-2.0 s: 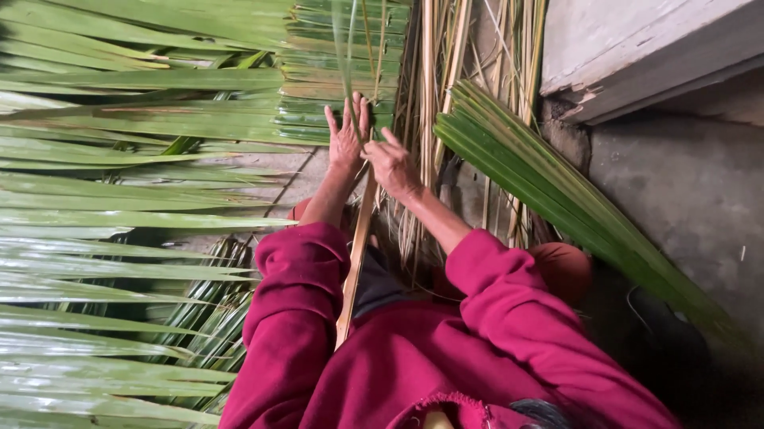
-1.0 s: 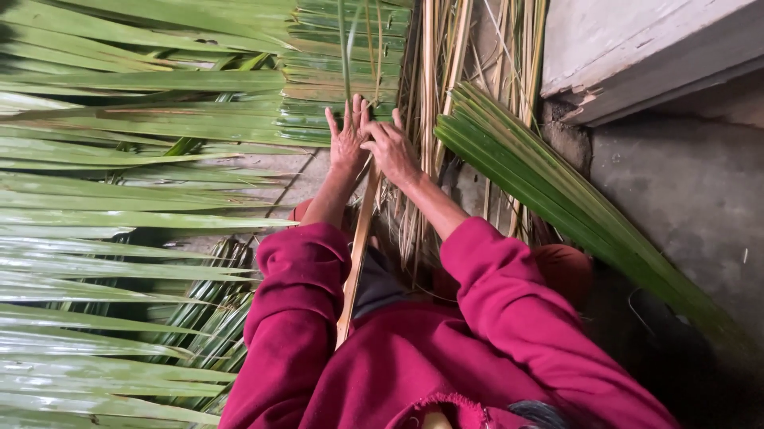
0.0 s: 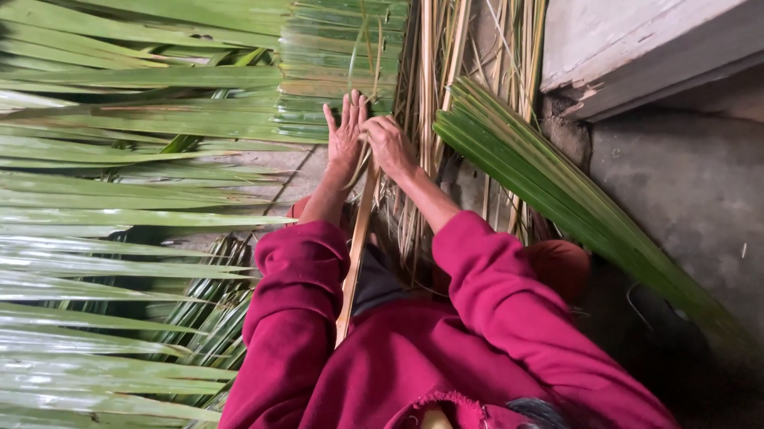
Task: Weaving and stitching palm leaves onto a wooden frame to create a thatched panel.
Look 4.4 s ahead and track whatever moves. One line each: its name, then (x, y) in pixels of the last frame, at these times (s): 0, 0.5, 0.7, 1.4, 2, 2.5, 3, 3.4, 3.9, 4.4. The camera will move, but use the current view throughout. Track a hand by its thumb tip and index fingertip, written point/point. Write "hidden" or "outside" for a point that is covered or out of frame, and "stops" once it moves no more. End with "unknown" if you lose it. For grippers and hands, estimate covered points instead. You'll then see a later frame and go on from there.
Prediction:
long thin stitching strip: (355, 54) (355, 65) (355, 59) (263, 142) (332, 207) (352, 183) (356, 179) (356, 179) (178, 92) (147, 106)
right hand: (361, 135)/(363, 132) (372, 133)/(369, 130) (366, 139)/(372, 140) (369, 129)/(371, 127) (365, 138)/(368, 142) (366, 148)/(369, 148) (371, 141)/(372, 141) stops

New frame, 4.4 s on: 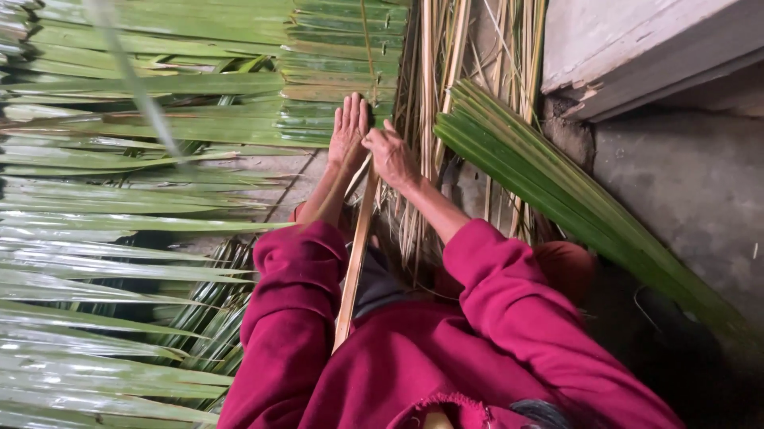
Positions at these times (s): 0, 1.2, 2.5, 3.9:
long thin stitching strip: (149, 107) (355, 178) (350, 190) (547, 140)
left hand: (364, 134)/(363, 100) (358, 127)/(363, 96) (359, 130)/(363, 99) (425, 185)/(416, 171)
right hand: (368, 143)/(372, 142) (361, 172)/(361, 168) (361, 160)/(366, 172) (478, 168)/(491, 153)

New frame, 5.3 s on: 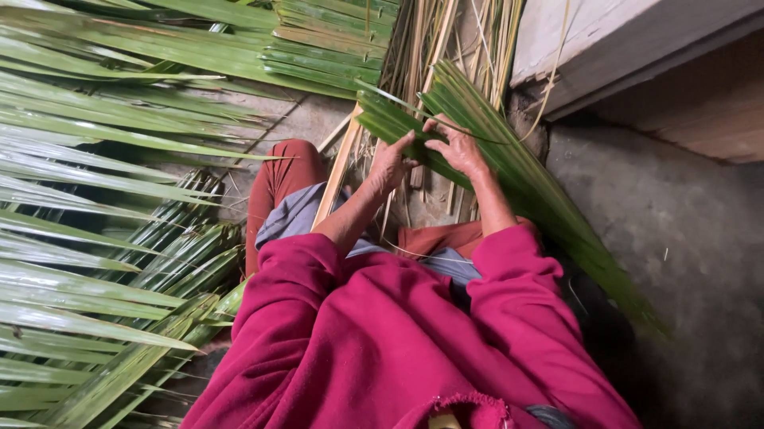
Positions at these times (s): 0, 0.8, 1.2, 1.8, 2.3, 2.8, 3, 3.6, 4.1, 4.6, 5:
broad green palm leaves: (489, 167) (503, 161) (501, 157) (481, 167) (471, 159) (432, 131) (429, 113) (449, 108) (431, 103) stops
narrow green palm leaf: (436, 161) (452, 164) (452, 168) (415, 153) stops
thatched leaf panel on wooden slat: (331, 42) (331, 42) (331, 42) (331, 42) (331, 42) (340, 32) (339, 14) (349, 6) stops
left hand: (414, 131)/(408, 130) (412, 148)/(419, 159) (428, 164)/(427, 170) (416, 130)/(416, 129) (393, 110)/(387, 115) (329, 85)/(322, 98) (327, 67)/(319, 82) (319, 64)/(315, 75) (312, 56)/(310, 68) stops
right hand: (424, 145)/(425, 127) (458, 151)/(477, 123) (465, 155)/(482, 129) (440, 125)/(439, 110) (414, 119)/(416, 104) (351, 159)/(348, 158) (353, 137)/(356, 137) (408, 87)/(411, 81) (407, 80)/(421, 79) (408, 84)/(430, 85) (398, 85)/(416, 96)

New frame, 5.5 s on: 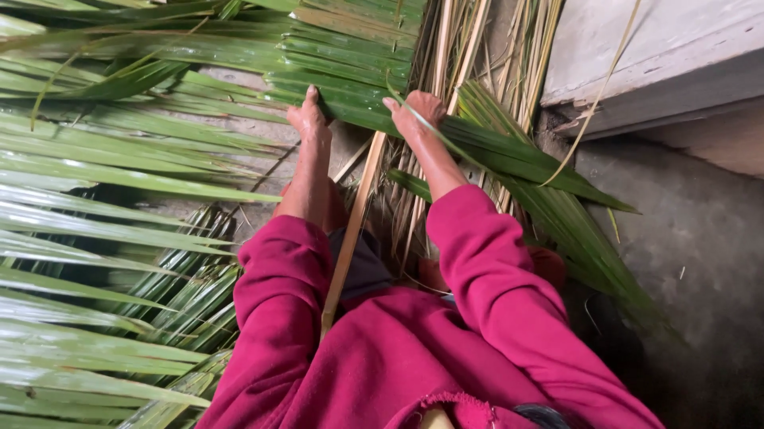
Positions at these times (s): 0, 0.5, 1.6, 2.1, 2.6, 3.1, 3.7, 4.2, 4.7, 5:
broad green palm leaves: (430, 129) (429, 133) (389, 114) (323, 82) (280, 86) (274, 124) (284, 98) (278, 98) stops
left hand: (310, 87)/(303, 99) (364, 99)/(356, 109) (357, 98)/(358, 124) (320, 54)/(295, 64) (312, 81)/(300, 104) (312, 98)/(311, 118) (314, 89)/(319, 97) (310, 89)/(316, 97) (311, 88)/(313, 91) (312, 80)/(309, 95)
right hand: (389, 101)/(410, 114) (380, 104)/(401, 113) (377, 89)/(386, 94) (378, 102)/(391, 99) (376, 105)/(401, 98) (369, 113)/(374, 92) (403, 86)/(389, 74) (398, 86)/(385, 81) (388, 82)/(402, 68) (383, 85)/(411, 78)

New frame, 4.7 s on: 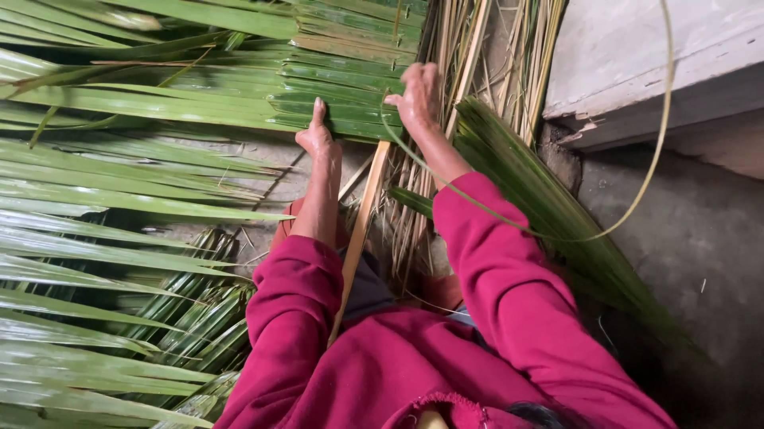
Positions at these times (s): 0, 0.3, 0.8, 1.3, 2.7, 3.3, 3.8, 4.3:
broad green palm leaves: (284, 112) (281, 111) (284, 102) (281, 99) (291, 111) (289, 109) (287, 103) (300, 105)
thatched leaf panel on wooden slat: (355, 57) (355, 57) (354, 58) (350, 55) (363, 60) (366, 51) (366, 47) (375, 60)
short tan stitching strip: (396, 24) (396, 24) (396, 24) (396, 24) (396, 24) (396, 24) (451, 1) (452, 67)
left hand: (318, 103)/(320, 106) (318, 95)/(316, 109) (326, 92)/(319, 106) (335, 91)/(320, 114) (378, 105)/(369, 120) (372, 111)/(374, 120) (375, 109)/(375, 121) (379, 107)/(380, 115)
right hand: (392, 95)/(405, 81) (387, 98)/(414, 90) (388, 98)/(402, 93) (383, 100)/(408, 93) (382, 105)/(412, 98) (418, 48)/(420, 15) (433, 25)/(432, 21) (418, 86)/(418, 83)

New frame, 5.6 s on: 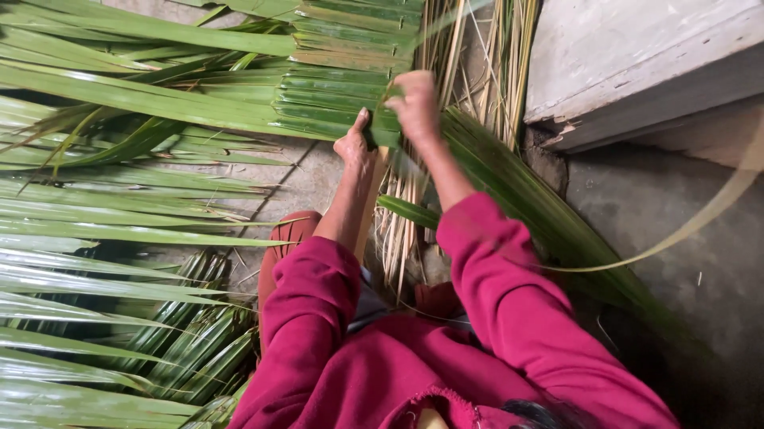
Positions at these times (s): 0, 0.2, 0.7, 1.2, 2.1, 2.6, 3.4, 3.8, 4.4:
long thin stitching strip: (615, 263) (611, 259) (622, 221) (572, 235) (580, 261) (570, 242) (597, 257) (559, 212) (393, 79)
broad green palm leaves: (282, 117) (281, 116) (272, 112) (276, 114) (274, 117) (275, 121) (274, 131) stops
left hand: (364, 110)/(359, 124) (367, 104)/(359, 118) (358, 97)/(347, 113) (361, 100)/(348, 117) (356, 109)/(348, 126) (357, 118)/(351, 134) (364, 140)/(363, 107) (364, 140)/(362, 107) (356, 141)/(367, 111)
right hand: (383, 102)/(393, 83) (407, 124)/(403, 112) (398, 134)/(391, 138) (389, 125)/(394, 118) (370, 117)/(387, 98) (377, 133)/(373, 131) (369, 142)/(370, 138) (393, 149)/(382, 160) (418, 74)/(416, 63)

